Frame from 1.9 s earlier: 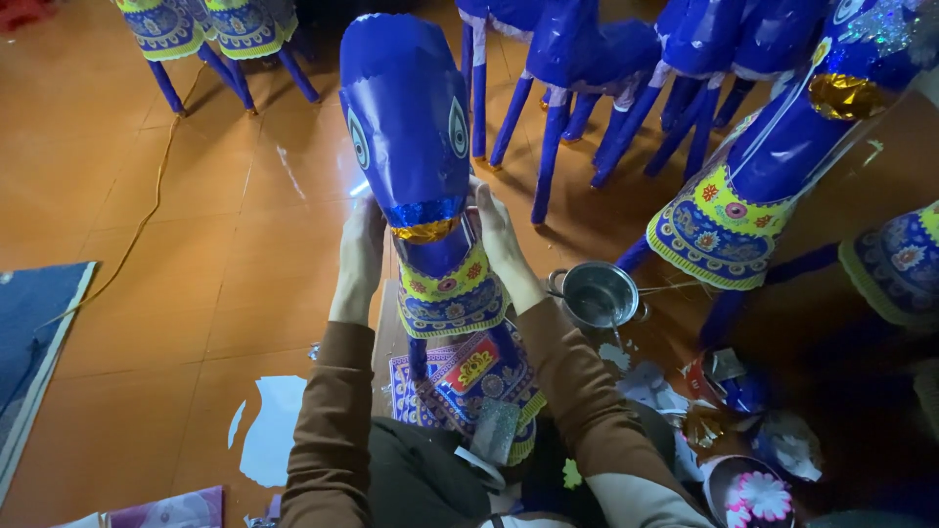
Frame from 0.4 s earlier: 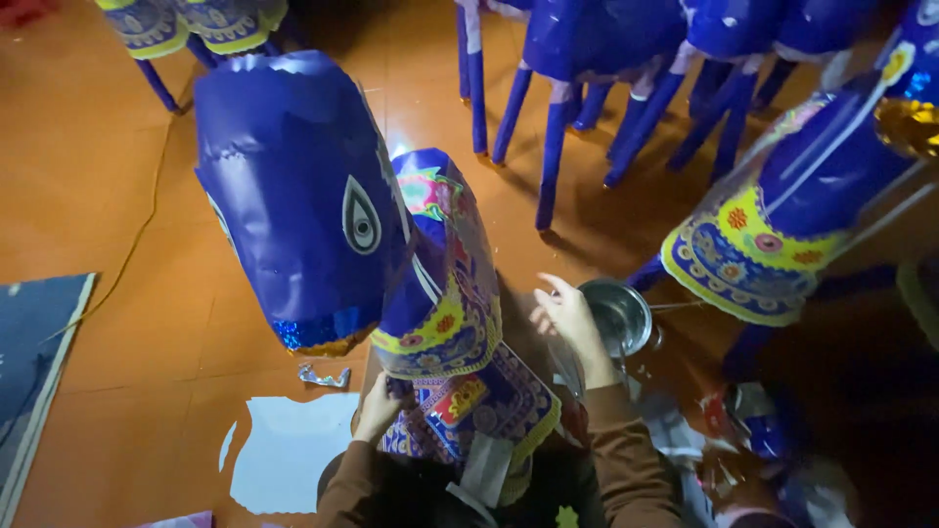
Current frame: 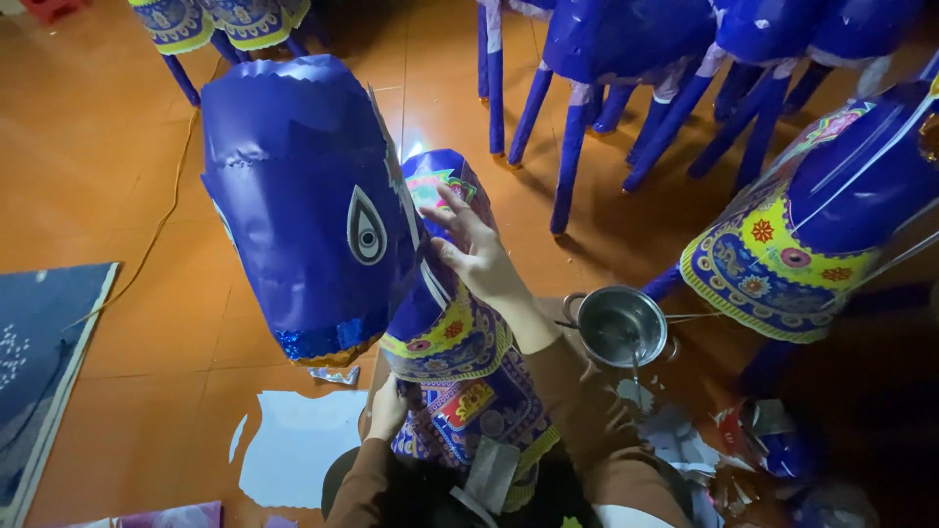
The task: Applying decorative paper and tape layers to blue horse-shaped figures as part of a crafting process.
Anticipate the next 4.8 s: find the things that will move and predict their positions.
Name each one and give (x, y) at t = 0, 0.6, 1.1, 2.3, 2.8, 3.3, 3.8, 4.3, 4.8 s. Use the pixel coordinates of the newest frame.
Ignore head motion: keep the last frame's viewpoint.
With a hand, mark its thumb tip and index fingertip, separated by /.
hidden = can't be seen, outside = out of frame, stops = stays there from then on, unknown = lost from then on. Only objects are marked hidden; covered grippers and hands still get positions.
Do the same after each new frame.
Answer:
blue paper horse figure: (379, 246) (385, 242) (388, 239) (411, 243) (425, 240) (465, 257) (491, 300) stops
left hand: (404, 387)/(404, 372) (413, 386)/(407, 365) (411, 386)/(408, 362) (428, 383)/(418, 375) (426, 382)/(419, 375) (437, 406)/(406, 372) (309, 520)/(306, 522) outside outside
right hand: (436, 246)/(438, 188) (433, 244)/(428, 194) (446, 235)/(442, 219) (462, 233)/(470, 190) (463, 239)/(472, 193) (550, 324)/(550, 296) (573, 448)/(570, 438) (515, 482)/(517, 465) (500, 482)/(500, 472)

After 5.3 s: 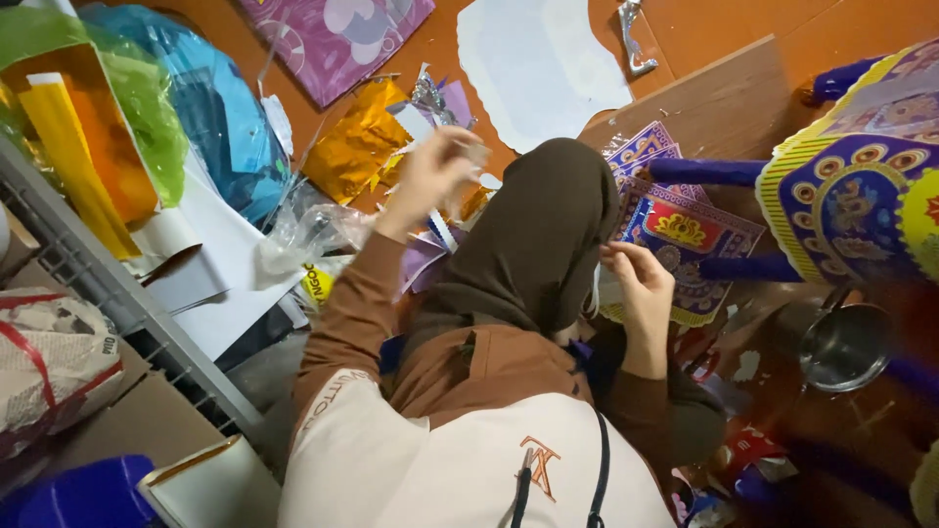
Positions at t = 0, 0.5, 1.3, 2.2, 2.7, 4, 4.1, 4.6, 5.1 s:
white fringed paper strip: (597, 286) (587, 280) (636, 278) (606, 276) (690, 316) (869, 356) (874, 354) outside (888, 346)
white fringed paper strip: (469, 164) (577, 240) (593, 260) (615, 263) (691, 255) (723, 286) (749, 295) (794, 295) (740, 297)
left hand: (471, 164)/(476, 138) (555, 237)/(564, 179) (450, 208)/(456, 200) (610, 270)/(626, 267) (694, 243)/(696, 233) (743, 283)/(742, 282) (776, 295)/(778, 294) (796, 306)/(812, 288) (789, 303)/(813, 284)
right hand: (618, 255)/(614, 244) (592, 237)/(596, 233) (736, 290)/(739, 289) (604, 277)/(601, 276) (729, 319)/(737, 315) (889, 356)/(896, 345) (888, 358)/(905, 347) (919, 365)/(923, 351) (923, 374)/(932, 342)

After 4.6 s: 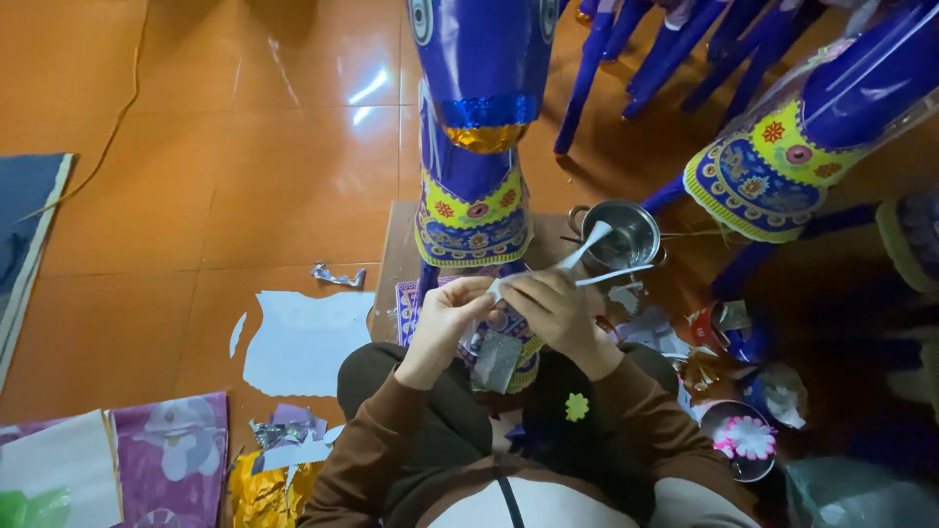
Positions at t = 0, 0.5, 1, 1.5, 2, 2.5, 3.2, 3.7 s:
white fringed paper strip: (584, 246) (500, 287) (574, 173) (550, 143) (538, 147) (532, 149) (546, 143) (538, 137)
white fringed paper strip: (490, 296) (476, 329) (435, 212) (459, 154) (461, 151) (450, 153) stops
left hand: (496, 300)/(494, 282) (491, 304)/(489, 281) (422, 168)/(413, 126) (443, 117)/(440, 56) (457, 127)/(441, 45) (434, 122)/(428, 59) (423, 127)/(420, 56) (428, 130)/(429, 63)
right hand: (514, 279)/(502, 278) (524, 278)/(505, 266) (589, 149)/(576, 120) (581, 87)/(569, 48) (572, 63)/(559, 43) (549, 66)/(550, 48) (580, 89)/(555, 65) (563, 97)/(535, 63)

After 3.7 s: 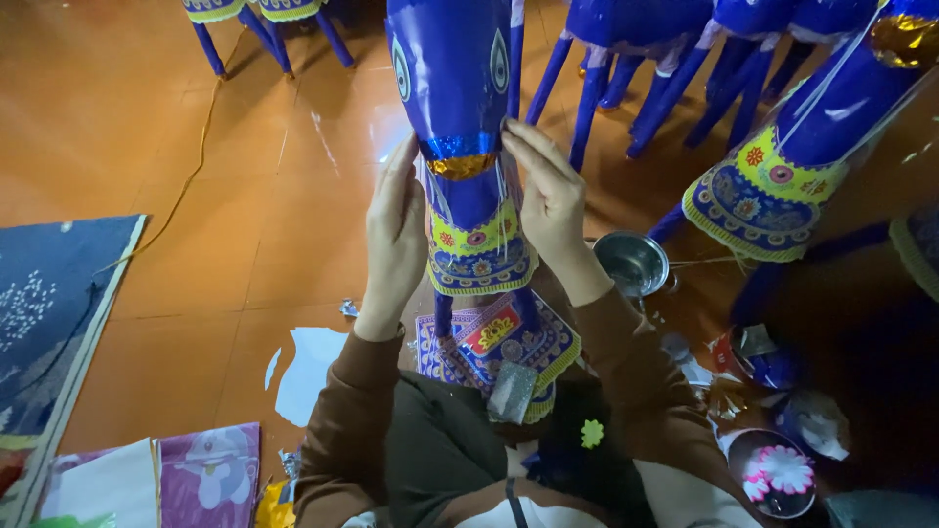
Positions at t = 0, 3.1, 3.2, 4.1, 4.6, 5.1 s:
small yellow flower cutout with white back: hidden (853, 361) (846, 362) (621, 260) (608, 249) (596, 239)
right hand: (523, 152)/(499, 128) (843, 353)/(857, 355) (834, 363)/(852, 366) (621, 261)/(619, 258) (610, 258)/(609, 267) (605, 255)/(598, 240)

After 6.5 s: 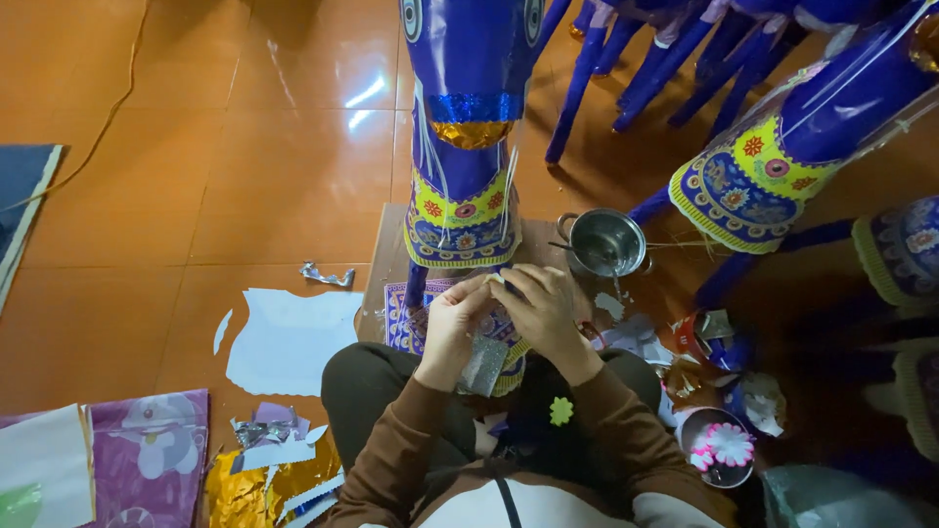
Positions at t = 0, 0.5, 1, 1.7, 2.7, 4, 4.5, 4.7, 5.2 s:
silver glitter sheet: (483, 365) (483, 365) (483, 365) (483, 365) (483, 365) (483, 365) (503, 339) (503, 335) (491, 346)
small yellow flower cutout with white back: (491, 277) (484, 273) (484, 265) (529, 112) (522, 66) (533, 58) stops
small yellow flower cutout with white back: hidden (481, 274) (477, 267) (340, 135) (416, 54) hidden hidden hidden hidden
left hand: (489, 287)/(488, 275) (478, 281)/(475, 269) (482, 280)/(476, 263) (356, 168)/(330, 127) (430, 112)/(417, 45) (398, 247)/(401, 235) (512, 338)/(510, 327) (521, 341)/(515, 326) (514, 352)/(502, 334)
right hand: (504, 287)/(482, 279) (507, 280)/(491, 267) (495, 280)/(479, 265) (552, 146)/(527, 123) (537, 70)/(527, 42) (693, 247)/(699, 240) (758, 377)/(755, 373) (757, 376)/(757, 377) (754, 409)/(747, 409)

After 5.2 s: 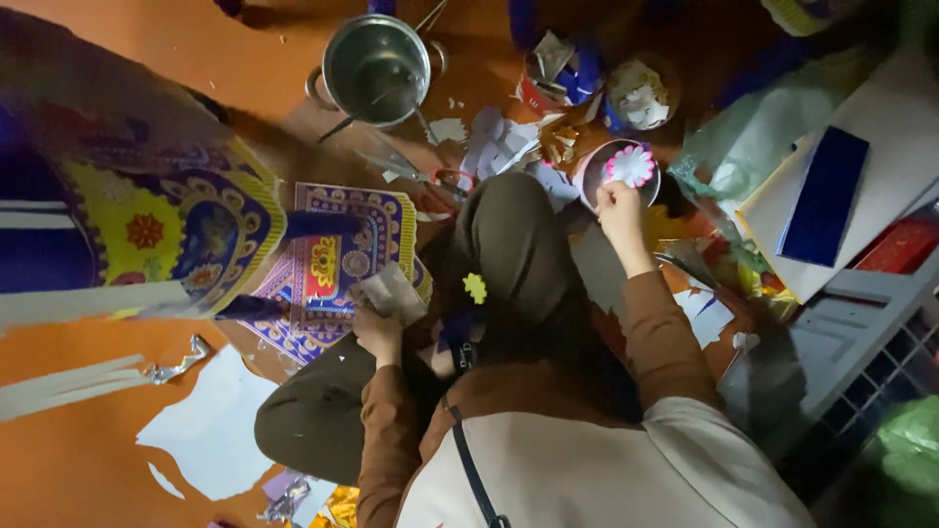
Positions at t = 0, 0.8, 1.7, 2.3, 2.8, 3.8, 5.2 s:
silver glitter sheet: (389, 296) (401, 280) (659, 150) (668, 151) hidden hidden hidden
silver foil cutout: hidden hidden hidden hidden (533, 124) (376, 255) (374, 315)
left hand: (396, 309)/(373, 304) (398, 301)/(381, 276) (377, 310)/(381, 308) (381, 307)/(384, 301) (378, 313)/(380, 307) (378, 260)/(366, 246) (365, 297)/(363, 278)
right hand: (602, 191)/(597, 195) (489, 209)/(483, 204) (673, 176)/(681, 164) (671, 174)/(674, 173) (522, 150)/(519, 147) (399, 268)/(405, 262) (554, 101)/(560, 80)

